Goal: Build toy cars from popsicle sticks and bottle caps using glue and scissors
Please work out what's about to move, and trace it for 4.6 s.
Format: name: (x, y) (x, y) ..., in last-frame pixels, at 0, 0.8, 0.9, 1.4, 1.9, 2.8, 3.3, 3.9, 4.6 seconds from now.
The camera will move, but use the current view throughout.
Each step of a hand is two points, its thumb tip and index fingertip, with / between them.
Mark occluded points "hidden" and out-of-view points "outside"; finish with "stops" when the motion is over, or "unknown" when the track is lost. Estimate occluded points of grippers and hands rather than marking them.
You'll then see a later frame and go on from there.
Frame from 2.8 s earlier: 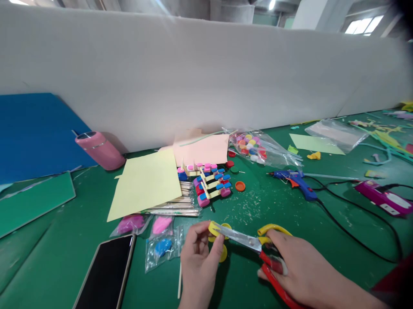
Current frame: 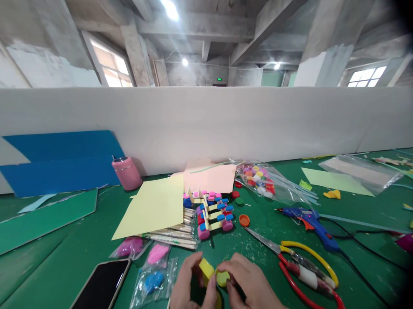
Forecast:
blue hot glue gun: (308, 220) (308, 220) (308, 220) (306, 216) (289, 222) (268, 251) (266, 259) stops
left hand: (210, 273)/(202, 255) (213, 273)/(209, 255) (213, 273)/(208, 253) (216, 275)/(211, 255) (215, 270)/(207, 253) (210, 281)/(207, 261) (207, 277)/(209, 256) (207, 280)/(209, 257) (207, 283)/(209, 259)
right hand: (231, 285)/(217, 273) (281, 230)/(278, 218) (306, 234)/(306, 223) (313, 230)/(317, 228) (299, 238)/(299, 242) (268, 273)/(267, 278) (270, 283)/(259, 272) (271, 283)/(266, 282) (269, 281)/(263, 278)

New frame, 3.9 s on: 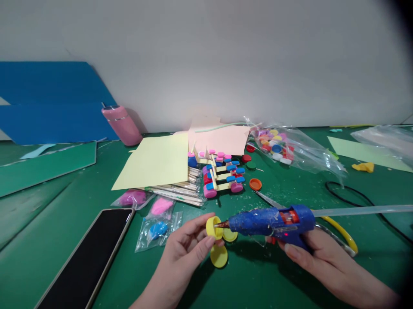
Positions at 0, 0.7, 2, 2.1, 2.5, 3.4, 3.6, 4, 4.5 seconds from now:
blue hot glue gun: (279, 223) (277, 221) (280, 222) (280, 221) (280, 218) (280, 215) stops
left hand: (213, 238)/(215, 216) (212, 241)/(215, 218) (219, 240)/(217, 223) (219, 243)/(217, 225) (220, 241)/(218, 223) (219, 239)/(216, 222) (219, 240)/(217, 222) (217, 237)/(214, 220) (216, 237)/(213, 220)
right hand: (286, 247)/(276, 243) (283, 245)/(272, 239) (286, 245)/(275, 241) (286, 245)/(274, 240) (284, 239)/(273, 237) stops

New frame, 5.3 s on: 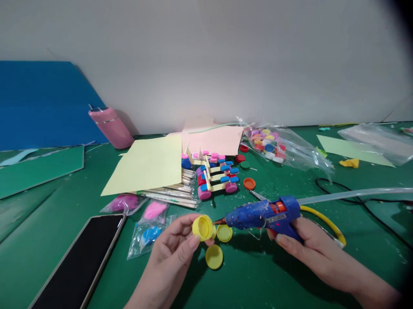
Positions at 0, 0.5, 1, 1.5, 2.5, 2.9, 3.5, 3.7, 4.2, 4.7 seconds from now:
yellow bottle cap: (203, 227) (202, 227) (201, 226) (201, 226) (206, 229) (208, 231) (209, 232) stops
left hand: (201, 233)/(203, 218) (199, 232)/(203, 219) (199, 231)/(202, 217) (201, 231)/(202, 218) (208, 237)/(205, 222) (211, 239)/(208, 223) (210, 240)/(209, 225) (212, 243)/(210, 227) stops
right hand: (277, 235)/(270, 236) (277, 237)/(271, 237) (277, 238)/(272, 243) (277, 241)/(272, 245) (276, 243)/(271, 246) (277, 241)/(273, 244) stops

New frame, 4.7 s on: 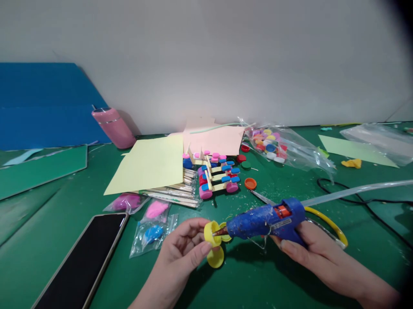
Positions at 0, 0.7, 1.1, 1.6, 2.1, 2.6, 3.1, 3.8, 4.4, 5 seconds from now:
blue hot glue gun: (272, 220) (273, 216) (273, 214) (272, 213) (272, 218) (271, 212) (269, 211) (310, 186) (313, 193) (313, 193)
yellow bottle cap: (212, 233) (215, 237) (214, 237) (215, 237) (215, 237) (213, 237) (207, 231) (189, 217) (189, 221) (192, 221)
yellow bottle cap: (226, 233) (226, 233) (226, 233) (226, 233) (226, 233) (226, 233) (226, 233) (226, 233) (226, 233) (240, 213)
left hand: (212, 242)/(211, 224) (214, 245)/(215, 228) (213, 245)/(214, 228) (214, 245)/(215, 227) (214, 245)/(215, 226) (210, 244)/(212, 225) (204, 238)/(206, 220) (187, 222)/(188, 209) (189, 223)/(189, 214) (190, 223)/(192, 213)
right hand: (280, 240)/(276, 243) (280, 238)/(275, 239) (280, 237)/(273, 234) (280, 236)/(274, 234) (279, 238)/(274, 239) (280, 234)/(271, 229) (278, 229)/(271, 230) (316, 203)/(306, 201) (261, 230)/(254, 207) (243, 225)/(235, 205)

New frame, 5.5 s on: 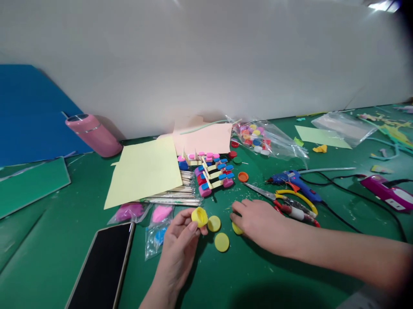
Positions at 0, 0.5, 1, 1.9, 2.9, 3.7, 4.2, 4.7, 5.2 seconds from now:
yellow bottle cap: (199, 217) (207, 222) (215, 225) (216, 224) (207, 221) (214, 224) stops
yellow bottle cap: (237, 227) (245, 201) (224, 222) (222, 224) (213, 218) (220, 221) stops
left hand: (199, 220)/(198, 212) (207, 226)/(205, 215) (216, 234)/(212, 220) (214, 231)/(213, 218) (208, 223)/(206, 216) (212, 236)/(213, 218) (213, 237)/(213, 214) (211, 230)/(210, 215) (212, 235)/(212, 217)
right hand: (243, 224)/(236, 224) (246, 214)/(234, 193) (228, 231)/(217, 210) (225, 234)/(215, 212) (223, 229)/(210, 201) (223, 229)/(214, 214) (223, 229)/(215, 214) (222, 232)/(214, 213) (223, 234)/(216, 214)

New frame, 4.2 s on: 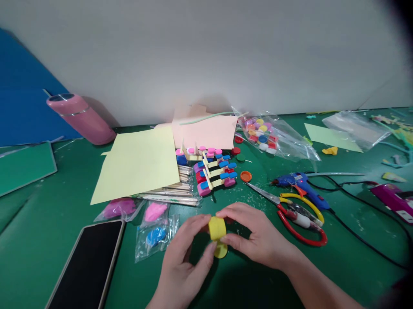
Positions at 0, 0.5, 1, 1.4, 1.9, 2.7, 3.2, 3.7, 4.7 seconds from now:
left hand: (211, 245)/(213, 221) (209, 238)/(210, 221) (210, 243)/(211, 224) (209, 245)/(212, 226) (207, 236)/(210, 221) (209, 242)/(217, 224) (209, 240)/(209, 215) stops

